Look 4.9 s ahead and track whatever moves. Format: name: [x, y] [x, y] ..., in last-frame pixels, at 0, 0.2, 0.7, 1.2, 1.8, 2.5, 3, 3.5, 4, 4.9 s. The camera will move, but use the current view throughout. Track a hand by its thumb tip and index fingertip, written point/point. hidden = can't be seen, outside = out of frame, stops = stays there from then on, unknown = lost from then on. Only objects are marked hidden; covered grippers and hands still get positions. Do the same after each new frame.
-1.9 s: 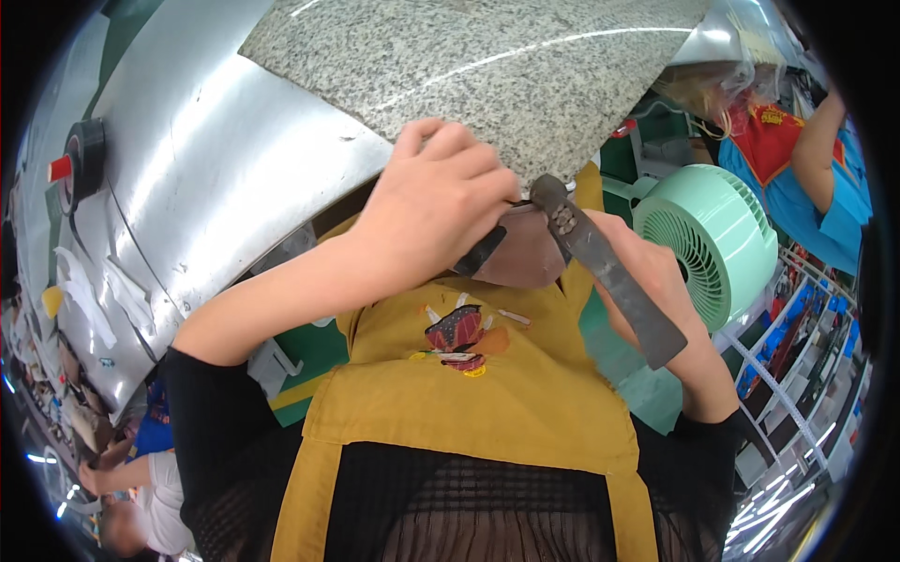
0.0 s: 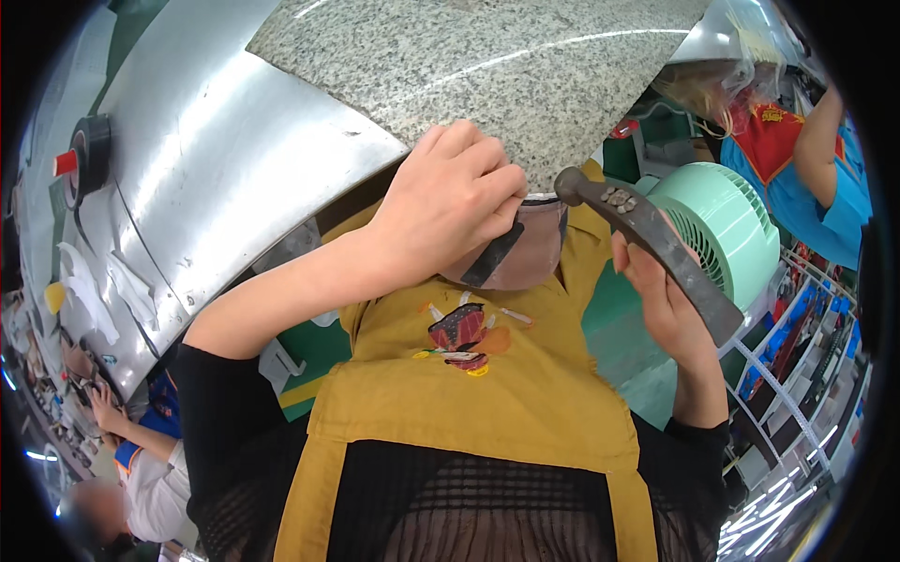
metal hammer with wooden handle: [647, 235] [618, 245] [637, 226] [622, 235] [662, 233] [668, 232] [603, 257] [598, 239] [656, 218] [615, 238]
pinkish-brown leather shoe upper: [509, 247] [509, 247] [525, 240] [528, 239] [526, 239] [521, 240] [523, 243] [515, 243] [522, 246] [532, 241]
left hand: [503, 198]/[503, 192] [495, 205]/[499, 196] [520, 199]/[525, 185] [494, 214]/[522, 197] [492, 208]/[523, 192] [484, 219]/[514, 199] [483, 217]/[506, 204] [482, 211]/[495, 202] [505, 206]/[513, 195] [501, 213]/[521, 197]
right hand: [631, 233]/[617, 241] [605, 247]/[600, 240] [624, 232]/[614, 223] [613, 233]/[602, 210] [614, 243]/[598, 204] [605, 247]/[593, 211] [598, 253]/[583, 217] [585, 252]/[571, 213] [623, 241]/[610, 214] [608, 249]/[599, 204]

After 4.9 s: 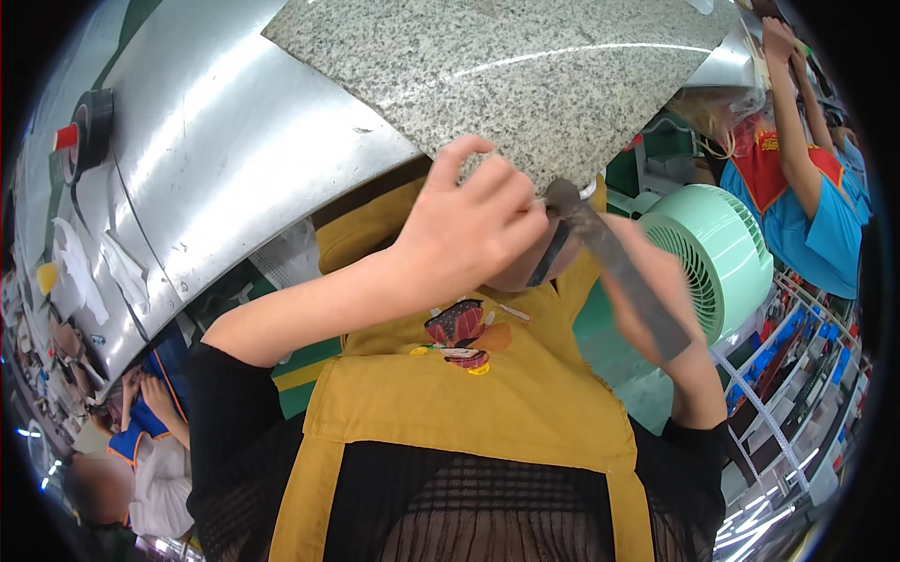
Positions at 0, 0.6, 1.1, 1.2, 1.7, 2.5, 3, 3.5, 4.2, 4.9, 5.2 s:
metal hammer with wooden handle: [613, 257] [629, 237] [629, 256] [610, 268] [612, 270] [629, 248] [619, 269] [593, 273] [617, 254] [622, 249] [660, 240]
left hand: [502, 223]/[523, 210] [494, 231]/[517, 218] [486, 232]/[509, 217] [488, 233]/[510, 218] [487, 229]/[504, 220] [502, 222]/[516, 212] [507, 228]/[522, 217] [498, 233]/[515, 222] [488, 220]/[500, 215] [510, 209]/[512, 205] [503, 222]/[516, 214]
right hand: [605, 267]/[601, 223] [608, 274]/[597, 223] [600, 273]/[592, 229] [589, 282]/[582, 231] [592, 273]/[577, 232] [615, 254]/[602, 221] [596, 276]/[595, 225] [593, 281]/[586, 231] [595, 281]/[585, 222] [605, 261]/[595, 216] [613, 255]/[602, 216]

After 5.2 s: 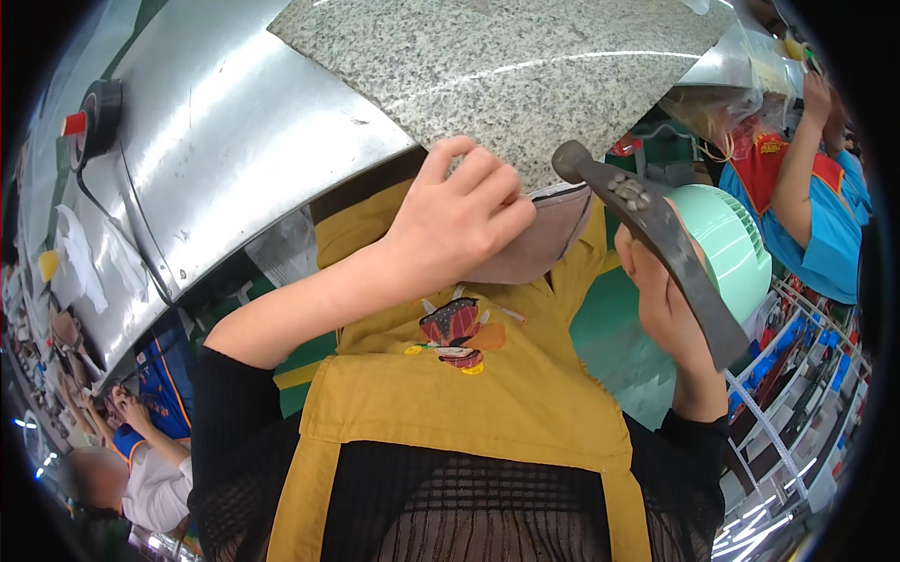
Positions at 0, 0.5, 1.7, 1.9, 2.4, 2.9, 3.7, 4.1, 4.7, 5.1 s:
metal hammer with wooden handle: [655, 229] [609, 243] [595, 248] [619, 256] [577, 255] [585, 250] [586, 253] [595, 245] [637, 232] [619, 241]
pinkish-brown leather shoe upper: [523, 243] [526, 252] [506, 245] [516, 246] [501, 252] [479, 248] [470, 255] [467, 257] [478, 255] [480, 258]
left hand: [499, 212]/[512, 204] [500, 219]/[517, 209] [482, 215]/[503, 202] [487, 228]/[507, 209] [482, 220]/[501, 202] [447, 230]/[457, 209] [451, 235]/[454, 224] [472, 220]/[468, 218] [499, 210]/[506, 196] [501, 210]/[511, 200]
right hand: [609, 245]/[596, 205] [599, 251]/[586, 221] [584, 253]/[569, 215] [589, 259]/[573, 219] [571, 262]/[555, 217] [577, 256]/[565, 223] [574, 266]/[562, 221] [577, 251]/[570, 227] [615, 242]/[607, 224] [603, 244]/[595, 222]

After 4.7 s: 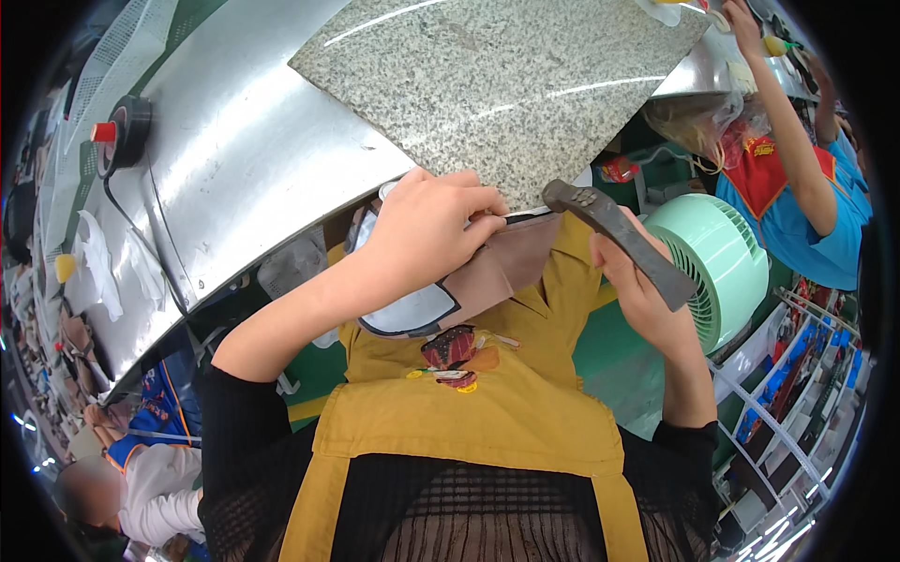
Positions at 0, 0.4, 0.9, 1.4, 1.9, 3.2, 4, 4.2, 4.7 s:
metal hammer with wooden handle: [619, 232] [603, 241] [599, 247] [590, 254] [594, 248] [601, 245] [582, 246] [560, 270] [612, 257]
left hand: [493, 225]/[499, 212] [495, 224]/[503, 215] [487, 235]/[513, 218] [484, 244]/[513, 220] [481, 239]/[503, 221] [479, 242]/[497, 226] [470, 251]/[489, 234] [471, 244]/[486, 229] [469, 242]/[479, 234]
right hand: [599, 242]/[591, 227] [588, 245]/[580, 227] [586, 253]/[575, 221] [584, 255]/[575, 224] [578, 251]/[568, 232] [576, 265]/[568, 233] [562, 270]/[548, 225] [545, 293]/[537, 234] [562, 276]/[545, 224]

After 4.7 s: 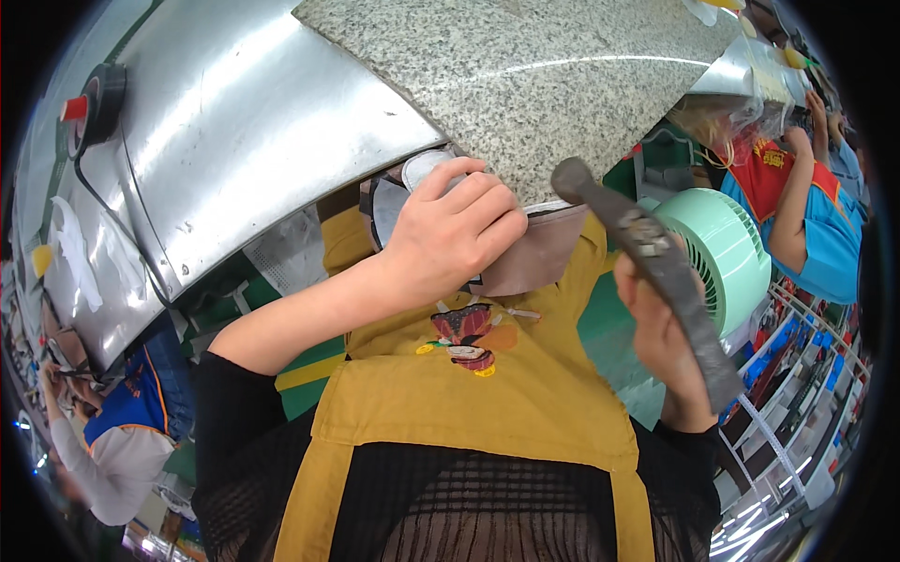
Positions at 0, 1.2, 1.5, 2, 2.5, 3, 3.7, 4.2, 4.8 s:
metal hammer with wooden handle: [655, 261] [677, 231] [635, 244] [639, 238] [674, 229] [679, 218] [624, 231] [633, 211] [612, 225]
pinkish-brown leather shoe upper: [505, 259] [504, 254] [498, 249] [498, 245] [504, 242] [504, 244] [500, 239] stops
left hand: [495, 225]/[508, 217] [523, 202]/[515, 197] [501, 203]/[512, 196] [507, 205]/[522, 196] [529, 188]/[536, 180] [507, 205]/[532, 193] [493, 205]/[516, 193] [490, 210]/[515, 195] [487, 210]/[512, 194]
right hand: [600, 273]/[592, 219] [658, 239]/[641, 254] [614, 243]/[606, 226] [615, 252]/[607, 217] [647, 244]/[636, 220] [638, 225]/[625, 205] [606, 237]/[591, 205] [619, 219]/[598, 197] [593, 234]/[582, 209]

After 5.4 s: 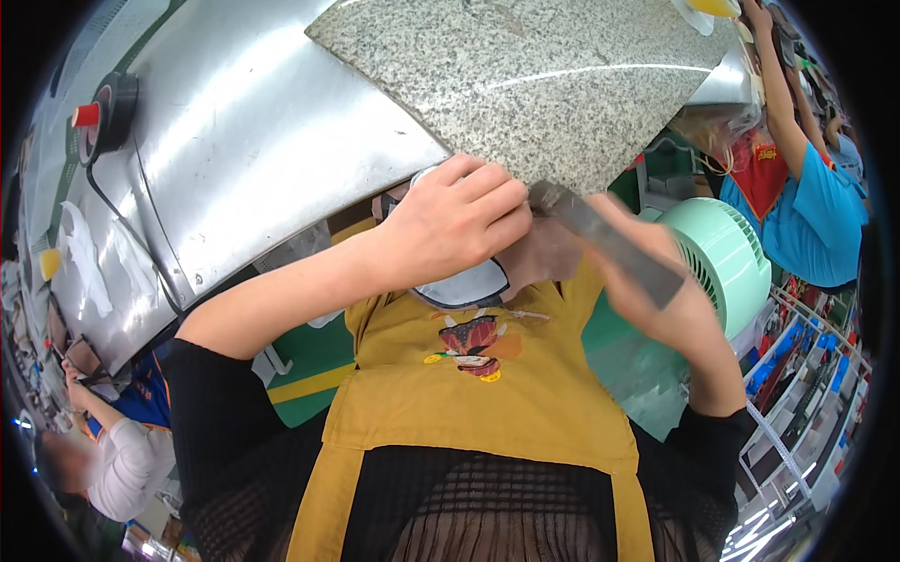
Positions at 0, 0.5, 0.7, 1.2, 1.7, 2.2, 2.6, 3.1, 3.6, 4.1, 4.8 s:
metal hammer with wooden handle: [605, 237] [624, 214] [596, 245] [627, 219] [645, 165] [612, 110] stops
pinkish-brown leather shoe upper: [496, 257] [493, 242] [496, 241] [491, 237] [508, 240] [510, 246] [501, 269] [512, 299] [510, 302] [518, 306] [519, 302]
left hand: [490, 230]/[510, 214] [511, 289]/[533, 244] [512, 283]/[532, 244] [516, 278]/[526, 250] [510, 280]/[529, 249] [483, 273]/[518, 255] [499, 307]/[526, 271] [513, 288]/[513, 274] [515, 290]/[516, 276] [518, 299]/[518, 282] [510, 293]/[520, 264]
right hand: [593, 244]/[581, 221] [600, 247]/[582, 198] [588, 250]/[574, 213] [601, 253]/[591, 213] [622, 172]/[618, 146] [576, 232]/[580, 200] [562, 252]/[575, 237] [555, 299]/[565, 281] [556, 300]/[561, 283] [553, 313]/[553, 288] [548, 299]/[552, 274]

